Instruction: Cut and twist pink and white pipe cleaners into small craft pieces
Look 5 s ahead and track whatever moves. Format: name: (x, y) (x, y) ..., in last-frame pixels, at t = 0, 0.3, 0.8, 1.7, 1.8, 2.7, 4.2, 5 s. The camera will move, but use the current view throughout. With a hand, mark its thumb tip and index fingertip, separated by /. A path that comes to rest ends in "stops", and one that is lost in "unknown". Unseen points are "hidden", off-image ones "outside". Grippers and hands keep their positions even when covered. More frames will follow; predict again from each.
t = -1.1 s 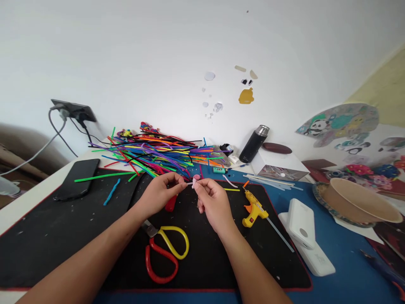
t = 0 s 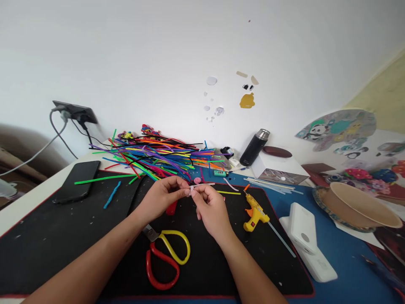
tiny pale pink pipe cleaner snippet: hidden hidden hidden (182, 218) (182, 218) hidden (187, 187) (188, 187)
left hand: (194, 190)/(188, 192) (194, 191)/(189, 192) (193, 190)/(189, 192) (191, 186)/(186, 194) (189, 186)/(186, 193) (191, 234)/(189, 233) (190, 183)/(187, 182) (191, 185)/(186, 189)

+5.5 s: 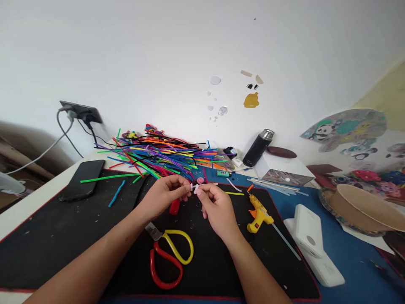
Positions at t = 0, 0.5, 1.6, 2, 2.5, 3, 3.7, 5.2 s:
tiny pale pink pipe cleaner snippet: (192, 187) (192, 188) (192, 188) (192, 189) (191, 189) (191, 189) (191, 190) (190, 208)
left hand: (195, 186)/(190, 190) (194, 187)/(188, 193) (194, 188)/(187, 192) (194, 188)/(187, 193) (194, 188)/(187, 193) (195, 188)/(187, 193) (195, 188)/(187, 194) (191, 197)/(190, 203)

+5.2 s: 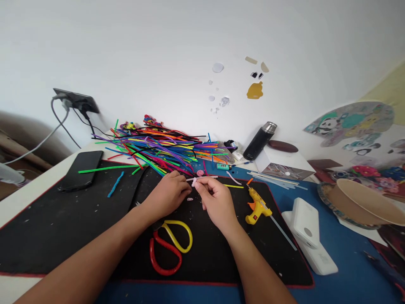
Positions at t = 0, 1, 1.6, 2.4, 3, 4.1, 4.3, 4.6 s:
short pale pink pipe cleaner piece: (194, 182) (192, 181) (189, 174) (190, 174) (192, 176) (193, 176) (195, 182) (189, 170)
pink lighter: hidden hidden (212, 187) (215, 186) (198, 193) (190, 189) stops
left hand: (190, 189)/(190, 195) (194, 181)/(191, 184) (192, 175)/(187, 182) (193, 175)/(187, 182) (192, 177)/(190, 182) (192, 179)/(189, 184) (196, 182)/(191, 187) (191, 173)/(188, 179)
right hand: (197, 182)/(193, 186) (195, 183)/(193, 187) (216, 172)/(214, 176) (217, 187)/(219, 188) (190, 190)/(199, 193) (182, 195)/(182, 194) (182, 193)/(185, 197) (182, 193)/(187, 196)

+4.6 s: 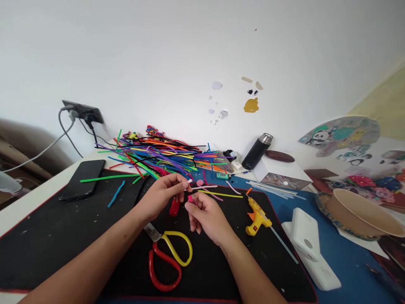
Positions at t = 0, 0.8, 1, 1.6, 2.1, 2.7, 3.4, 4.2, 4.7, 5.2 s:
short pale pink pipe cleaner piece: (190, 181) (192, 185) (192, 187) (193, 193) (194, 196) (194, 195) (193, 191) (193, 196) stops
pink lighter: (191, 201) (196, 203) (200, 201) (201, 204) (200, 204) (198, 204) (207, 193) stops
left hand: (192, 184)/(189, 189) (193, 187)/(189, 193) (194, 187)/(188, 194) (196, 194)/(188, 199) (197, 198)/(189, 201) (197, 196)/(189, 200) (195, 191)/(187, 197) (195, 193)/(189, 198) (195, 188)/(190, 196) (196, 193)/(190, 196)
right hand: (183, 203)/(187, 206) (189, 197)/(196, 215) (192, 197)/(201, 213) (193, 201)/(199, 214) (191, 202)/(197, 214) (188, 204)/(196, 216) (201, 189)/(198, 197) (196, 192)/(197, 200) stops

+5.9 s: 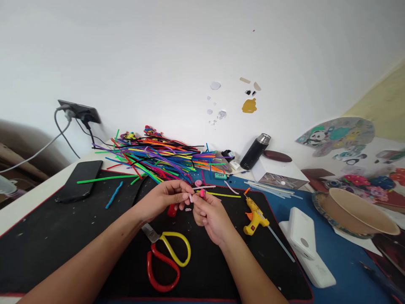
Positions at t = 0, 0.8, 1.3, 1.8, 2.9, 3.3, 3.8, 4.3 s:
short pale pink pipe cleaner piece: (190, 198) (190, 193) (193, 195) (191, 188) (193, 195) stops
pink lighter: (202, 195) (203, 195) (206, 195) (202, 197) (199, 203) (199, 203) (197, 202) (205, 193)
left hand: (193, 195)/(193, 195) (191, 189)/(186, 194) (195, 195)/(188, 200) (193, 189)/(187, 195) (197, 197)/(188, 201) (196, 198)/(187, 202) stops
right hand: (193, 195)/(195, 204) (191, 194)/(194, 201) (196, 192)/(197, 199) (195, 194)/(198, 211) (190, 200)/(195, 213) (190, 201)/(196, 213) (186, 200)/(191, 212) (198, 190)/(198, 199)

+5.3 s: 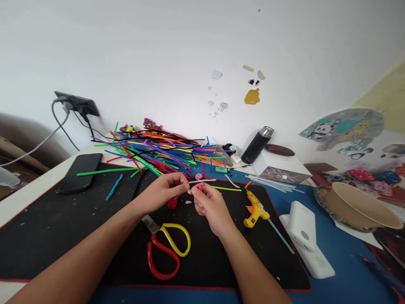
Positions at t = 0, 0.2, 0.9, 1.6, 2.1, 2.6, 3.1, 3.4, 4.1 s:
left hand: (193, 185)/(186, 192) (193, 183)/(186, 191) (192, 182)/(186, 190) (192, 183)/(186, 189) (190, 186)/(185, 192) (179, 166)/(177, 169) (189, 174)/(184, 181) (193, 181)/(188, 189) (190, 178)/(181, 186)
right hand: (192, 187)/(194, 194) (190, 189)/(193, 194) (190, 188)/(194, 198) (189, 189)/(192, 197) (189, 195)/(191, 200) (189, 190)/(193, 198) (191, 188)/(194, 196) stops

